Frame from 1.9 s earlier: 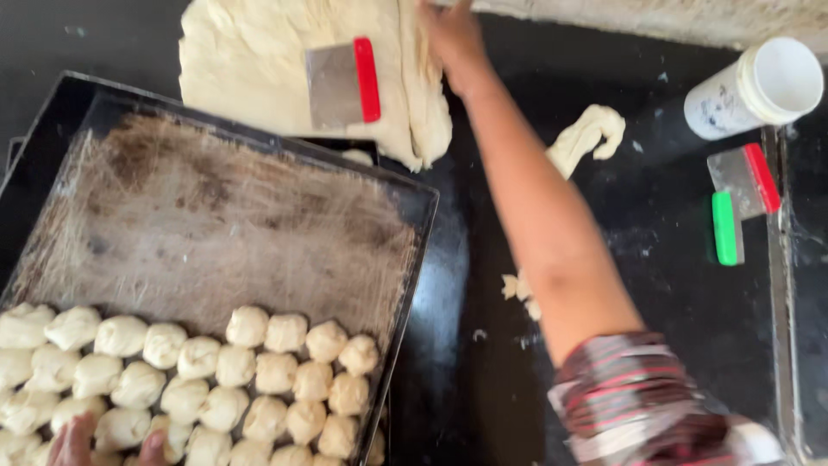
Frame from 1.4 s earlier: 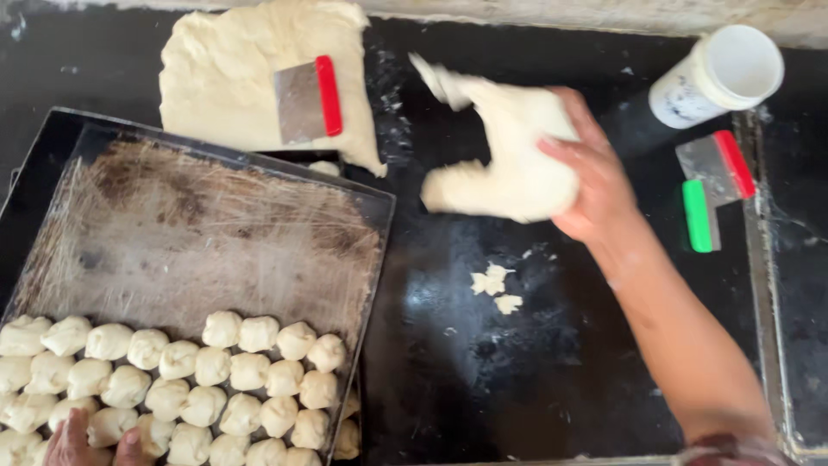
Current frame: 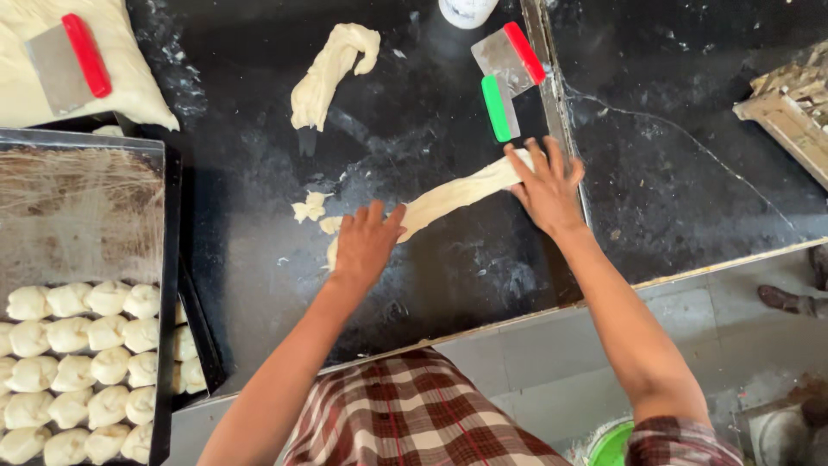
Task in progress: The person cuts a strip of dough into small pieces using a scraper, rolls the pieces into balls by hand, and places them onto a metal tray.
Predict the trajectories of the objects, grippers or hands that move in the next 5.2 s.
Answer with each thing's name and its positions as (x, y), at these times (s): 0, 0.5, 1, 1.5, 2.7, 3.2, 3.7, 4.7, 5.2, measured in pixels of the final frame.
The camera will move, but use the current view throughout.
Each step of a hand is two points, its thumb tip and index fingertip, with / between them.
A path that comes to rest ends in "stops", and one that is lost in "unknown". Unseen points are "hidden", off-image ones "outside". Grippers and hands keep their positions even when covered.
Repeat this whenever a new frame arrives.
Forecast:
red-handled metal dough scraper: (67, 62) (67, 62) (67, 62) (67, 62) (268, 252) (366, 202) (405, 197) (437, 112) (407, 100)
long flat dough strip: (437, 202) (430, 194) (413, 207) (391, 217) (406, 211) (477, 186) stops
hook-shaped dough strip: (329, 70) (329, 70) (329, 70) (329, 70) (329, 70) (329, 70) (329, 70) (329, 70) (340, 94)
small dough piece: hidden hidden hidden hidden hidden (275, 261) (272, 255) (256, 216) (256, 218)
left hand: (401, 233)/(395, 208) (364, 245)/(355, 214) (300, 252)/(294, 238) (264, 265)/(262, 254) (269, 273)/(265, 257) (275, 266)/(266, 244) (277, 253)/(270, 238) (256, 220)/(250, 200) (254, 224)/(252, 207)
right hand: (511, 186)/(509, 144) (428, 235)/(439, 180) (374, 268)/(377, 213) (295, 298)/(298, 248) (249, 234)/(266, 207) (361, 193)/(370, 172) (400, 177)/(413, 152) (432, 79)/(459, 38) (320, 175)/(325, 178)

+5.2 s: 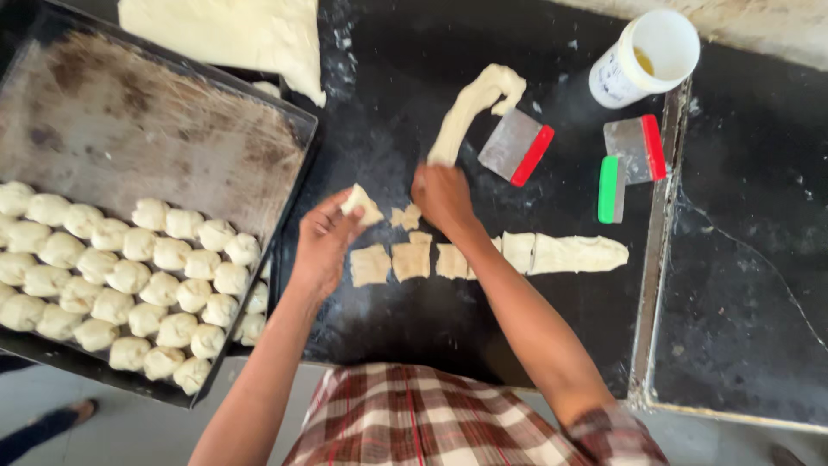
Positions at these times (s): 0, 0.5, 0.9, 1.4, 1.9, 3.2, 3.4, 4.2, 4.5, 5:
hook-shaped dough strip: (466, 110) (481, 94) stops
small dough piece: (361, 205) (438, 235) (433, 267) (438, 273) (385, 227) hidden hidden (112, 197) stops
small dough piece: (370, 265) (370, 265) (370, 265) (370, 265) (370, 265) (370, 265) (372, 262) (381, 244) (386, 232) (389, 236)
left hand: (360, 211)/(359, 192) (417, 262)/(430, 221) (425, 275)/(440, 244) (429, 272)/(425, 232) (389, 225)/(387, 207) (148, 221)/(125, 178) (173, 217)/(141, 167) (373, 248)/(381, 223) (395, 248)/(398, 223) (399, 254)/(407, 236)
right hand: (421, 181)/(423, 184) (440, 248)/(452, 207) (447, 290)/(441, 274) (442, 291)/(447, 281) (421, 308)/(413, 296) (180, 217)/(152, 201) (339, 243)/(335, 223) (395, 285)/(392, 250) (405, 244)/(400, 227) (419, 236)/(415, 215)

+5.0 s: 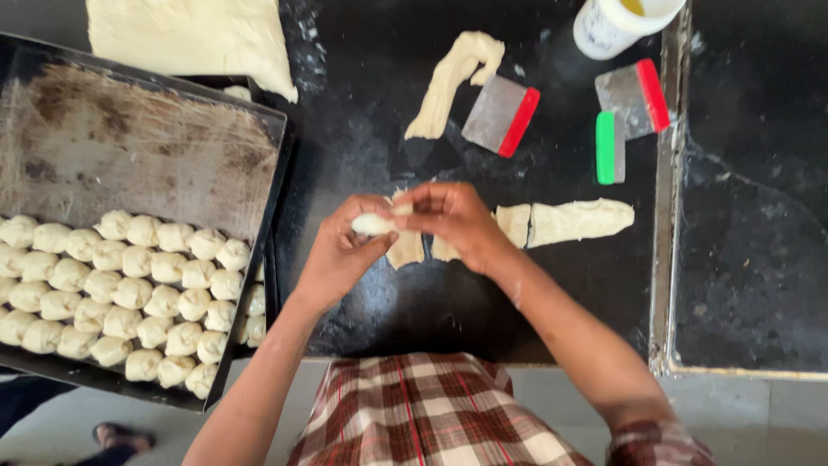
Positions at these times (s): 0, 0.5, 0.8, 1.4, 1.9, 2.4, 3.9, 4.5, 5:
small dough piece: (374, 224) (380, 226) (371, 224) (289, 264) hidden hidden (78, 210) stops
small dough piece: (405, 249) (405, 249) (405, 249) (405, 249) (405, 249) (405, 249) (379, 217) (352, 240) (246, 229)
left hand: (387, 241)/(391, 221) (380, 235)/(370, 222) (364, 234)/(370, 211) (276, 266)/(288, 233) (7, 296)/(35, 237) (137, 223)/(107, 191) (379, 230)/(395, 209) (355, 237)/(370, 206) (218, 247)/(240, 212)
right hand: (402, 220)/(397, 201) (400, 229)/(393, 205) (376, 265)/(375, 241) (312, 297)/(302, 282) (112, 307)/(70, 298) (236, 228)/(230, 214) (396, 230)/(387, 213) (375, 261)/(366, 237) (361, 223)/(348, 198)

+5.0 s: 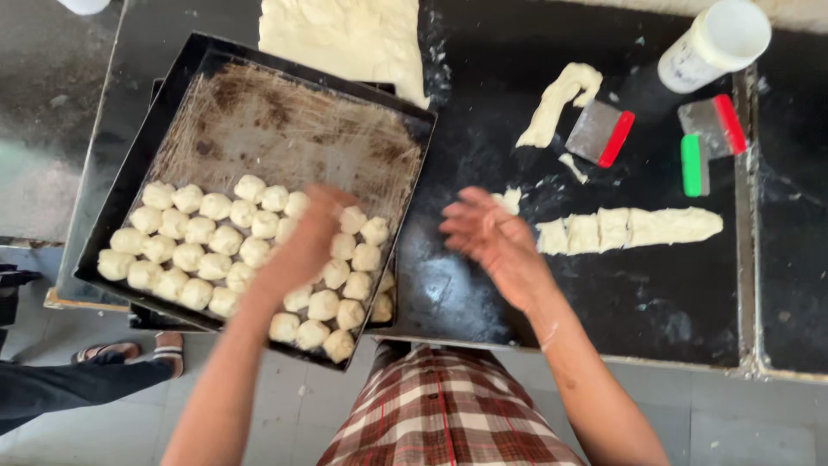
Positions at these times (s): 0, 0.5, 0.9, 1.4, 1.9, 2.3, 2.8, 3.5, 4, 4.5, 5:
hook-shaped dough strip: (555, 100) (555, 100) (555, 100) (533, 108) (535, 201) (566, 193) stops
small dough piece: (408, 218) (310, 198) (236, 183) stops
small dough piece: (552, 237) (536, 238) (450, 251) (448, 227) (504, 226) (534, 259) (540, 250) (522, 250) (450, 279) (352, 229) (244, 173)
small dough piece: (582, 233) (582, 233) (582, 233) (582, 233) (582, 233) (582, 233) (582, 233) (582, 233) (582, 233) (582, 233) (510, 231)
left hand: (328, 240)/(353, 209) (318, 197)/(325, 174) (454, 243)/(455, 234) (446, 231)/(442, 213) (498, 234)/(498, 222) (510, 252)/(505, 244) (511, 254)/(516, 230) (495, 246)/(500, 222) (450, 284)/(457, 246) (193, 167)/(172, 138) (512, 235)/(514, 221)
right hand: (487, 226)/(463, 204) (553, 239)/(551, 218) (499, 211)/(502, 188) (497, 183)/(495, 183) (476, 302)/(482, 294) (546, 282)/(543, 249) (540, 277)/(539, 254) (513, 289)/(508, 272) (495, 249)/(463, 224) (536, 273)/(540, 259) (543, 259)/(532, 237)

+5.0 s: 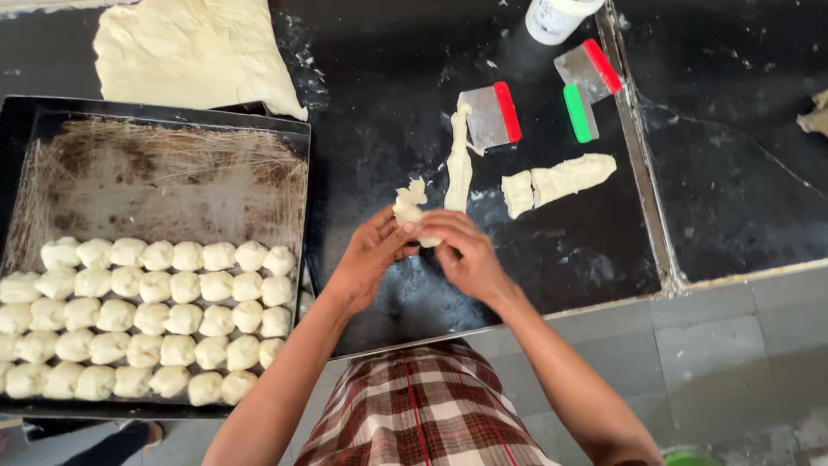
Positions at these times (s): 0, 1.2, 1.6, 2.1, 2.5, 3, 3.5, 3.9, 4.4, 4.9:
red-handled metal dough scraper: (490, 115) (490, 115) (468, 91) (470, 211) (538, 197) stops
small dough piece: (414, 219) (316, 207) (388, 243) (372, 248) (378, 241) (418, 250) (416, 248) (409, 239) (406, 233) (406, 231)
left hand: (408, 226)/(413, 210) (323, 229)/(298, 194) (380, 240)/(382, 228) (364, 240)/(368, 237) (378, 240)/(371, 235) (426, 260)/(383, 205) (413, 257)/(417, 230) (399, 241)/(396, 207) (420, 245)/(414, 227) (406, 244)/(395, 200)
right hand: (446, 241)/(425, 224) (522, 182)/(548, 143) (451, 90)/(461, 79) (459, 195)/(466, 172) (431, 237)/(414, 227) (427, 259)/(406, 232) (435, 247)/(421, 232) (426, 261)/(415, 236) (422, 222)/(417, 213) (423, 249)/(419, 213)

